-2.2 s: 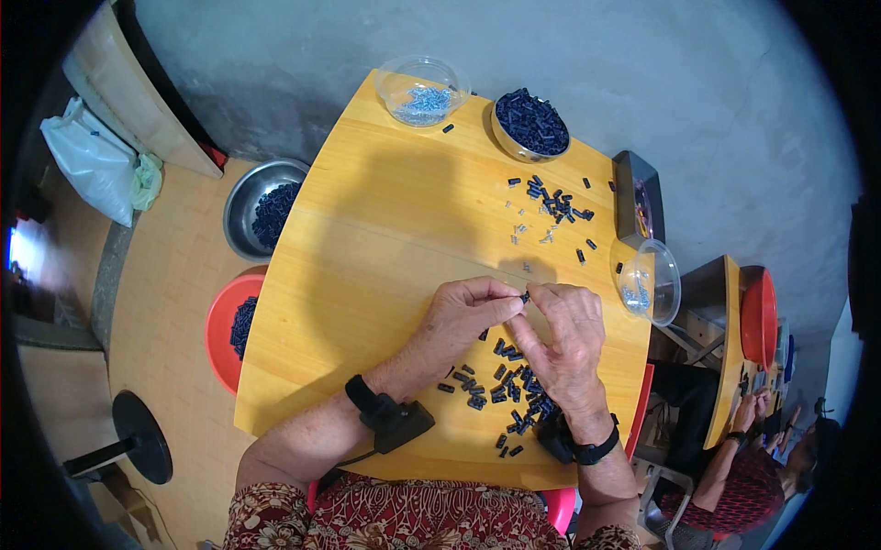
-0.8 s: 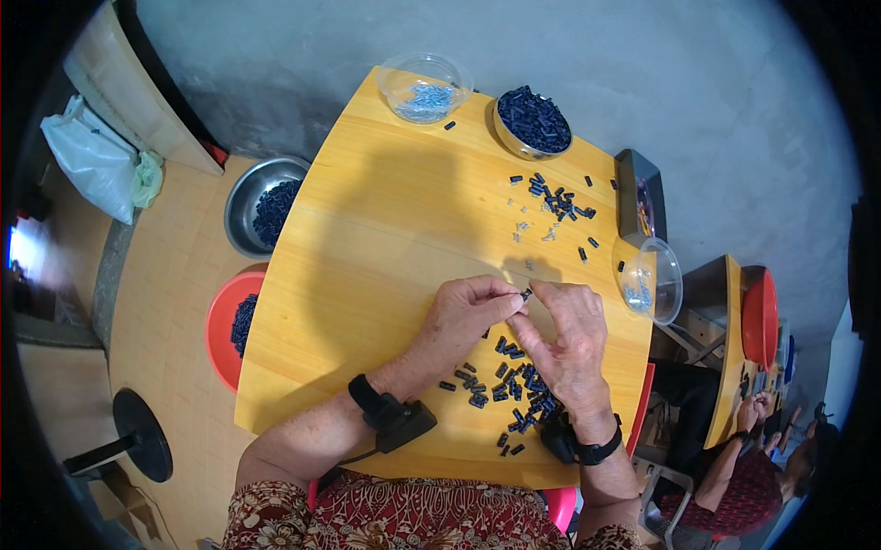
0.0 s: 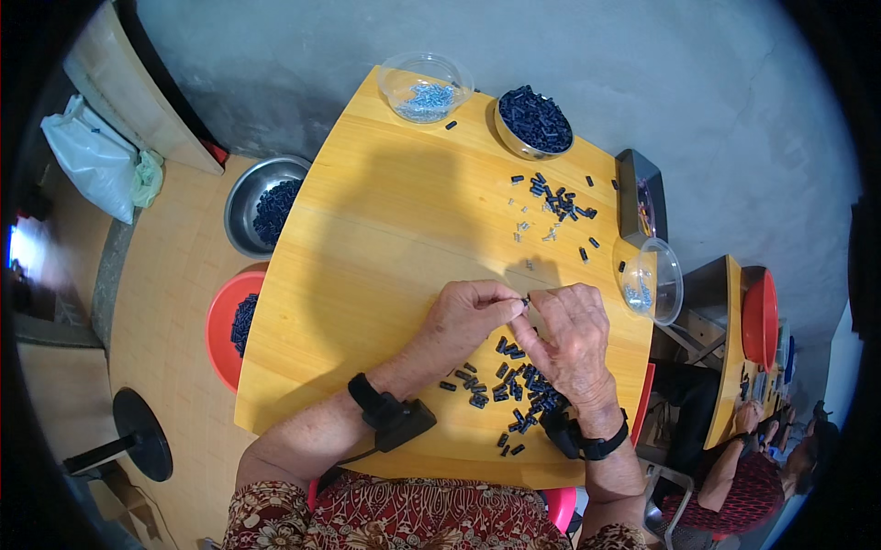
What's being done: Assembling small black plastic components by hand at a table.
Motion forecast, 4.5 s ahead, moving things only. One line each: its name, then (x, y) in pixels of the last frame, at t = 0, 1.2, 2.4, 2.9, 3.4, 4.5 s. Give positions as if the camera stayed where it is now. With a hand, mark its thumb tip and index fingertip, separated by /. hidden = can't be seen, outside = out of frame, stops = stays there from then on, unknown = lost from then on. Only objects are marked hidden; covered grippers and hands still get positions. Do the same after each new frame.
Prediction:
small black plastic clip: (524, 301) (524, 306) (206, 253) hidden hidden hidden
small black plastic clip: hidden hidden (438, 304) (438, 304) (439, 308) (470, 319)
left hand: (516, 305)/(521, 311) (514, 310)/(513, 316) (193, 258)/(202, 243) (226, 292)/(234, 277) (431, 315)/(440, 295) (459, 317)/(463, 305)
right hand: (525, 316)/(537, 300) (520, 319)/(532, 320) unknown

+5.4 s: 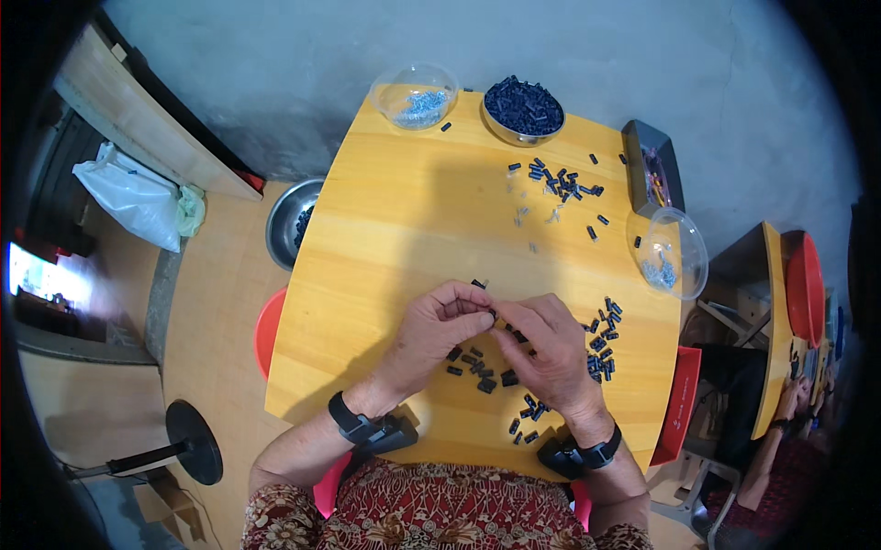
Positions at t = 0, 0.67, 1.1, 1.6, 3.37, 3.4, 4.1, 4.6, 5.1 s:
small black plastic clip: (491, 313) (511, 322) (516, 320) (508, 317) (492, 256) (495, 252) (484, 246) (503, 267) (504, 274)
left hand: (487, 317)/(490, 300) (502, 326)/(505, 304) (510, 328)/(513, 311) (505, 322)/(511, 311) (488, 267)/(493, 266) (489, 263)/(494, 262) (479, 256)/(479, 252) (498, 276)/(499, 271) (501, 282)/(502, 276)
right hand: (503, 329)/(504, 309) (514, 333)/(517, 314) (522, 328)/(523, 318) (515, 332)/(518, 310) (553, 305)/(557, 286) (550, 305)/(552, 287) (500, 288)/(494, 279) (527, 271)/(529, 265) (517, 280)/(516, 276)

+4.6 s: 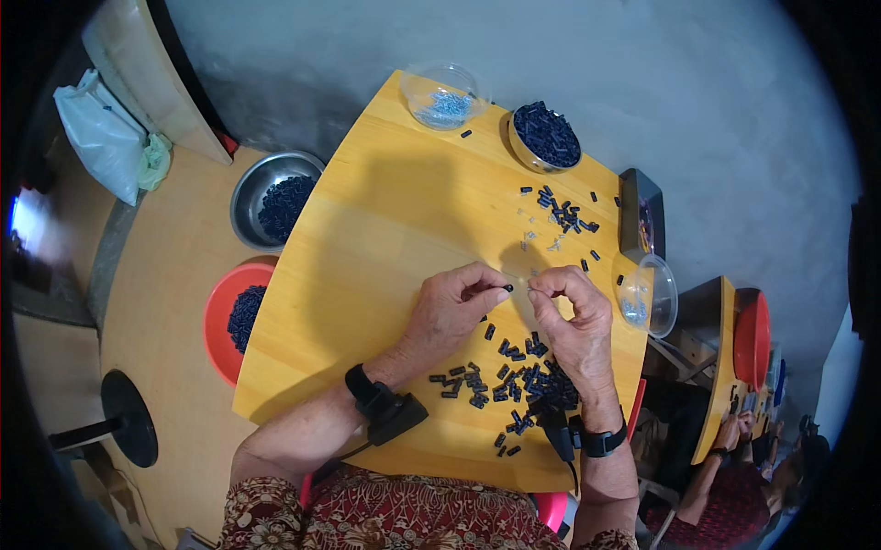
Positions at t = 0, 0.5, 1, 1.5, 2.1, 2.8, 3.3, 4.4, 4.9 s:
small black plastic piece: hidden hidden hidden hidden hidden hidden hidden (503, 351) (524, 299)
right hand: (536, 295)/(540, 291) (524, 302)/(526, 299) (525, 303)/(529, 287) (522, 309)/(523, 295) (528, 312)/(531, 301) (512, 311)/(519, 295) (514, 308)/(518, 295) (513, 343)/(517, 341) (523, 304)/(531, 305)

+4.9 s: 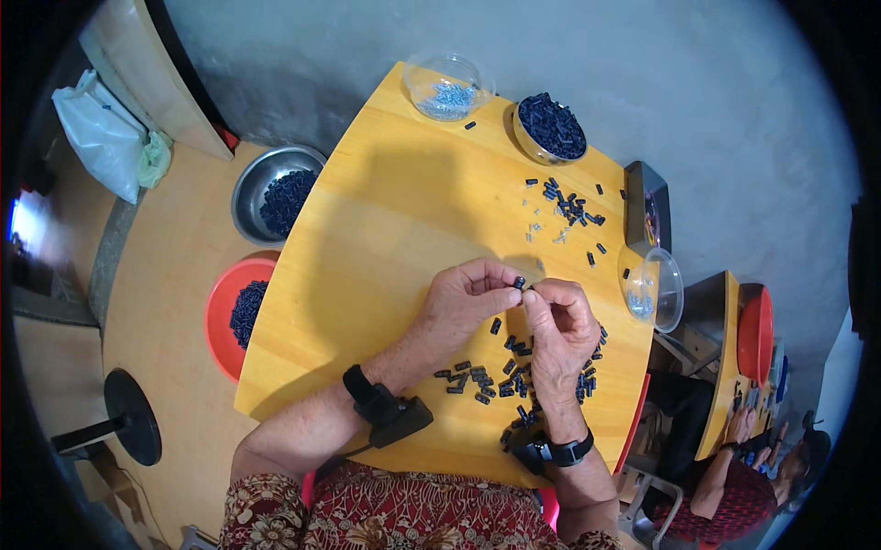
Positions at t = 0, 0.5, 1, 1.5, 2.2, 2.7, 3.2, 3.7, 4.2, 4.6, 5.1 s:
left hand: (516, 296)/(517, 284) (517, 301)/(521, 289) (520, 299)/(524, 293) (523, 304)/(526, 297) (517, 309)/(520, 302) (521, 302)/(525, 297) (520, 300)/(523, 295) (518, 291)/(524, 296) (516, 293)/(522, 299) stops
right hand: (528, 297)/(536, 298) (532, 308)/(537, 302) (544, 301)/(551, 300) (543, 298)/(550, 298) (536, 305)/(545, 304) (539, 305)/(547, 289) (531, 305)/(543, 281) (521, 305)/(534, 279) (521, 304)/(532, 282) (516, 305)/(526, 298) (512, 304)/(523, 293)

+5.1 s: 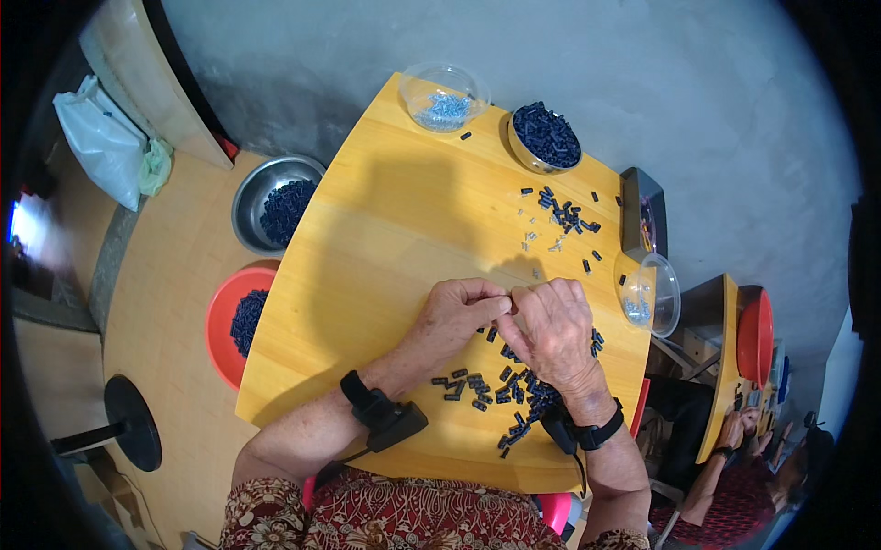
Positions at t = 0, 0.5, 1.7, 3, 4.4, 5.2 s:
small black plastic clip: (512, 304) (510, 316) (463, 239) hidden hidden hidden
red basin of black parts: (244, 323) (244, 323) (244, 323) (266, 330) (293, 319) (334, 286)
left hand: (507, 303)/(513, 306) (505, 314)/(506, 325) (464, 245)/(473, 246) (280, 393)/(288, 396) (285, 384)/(285, 376) (310, 342)/(312, 331)
right hand: (508, 312)/(519, 301) (510, 318)/(525, 321) (562, 353)/(563, 344) (448, 441)/(436, 428) (456, 427)/(447, 415) (457, 431)/(449, 419)

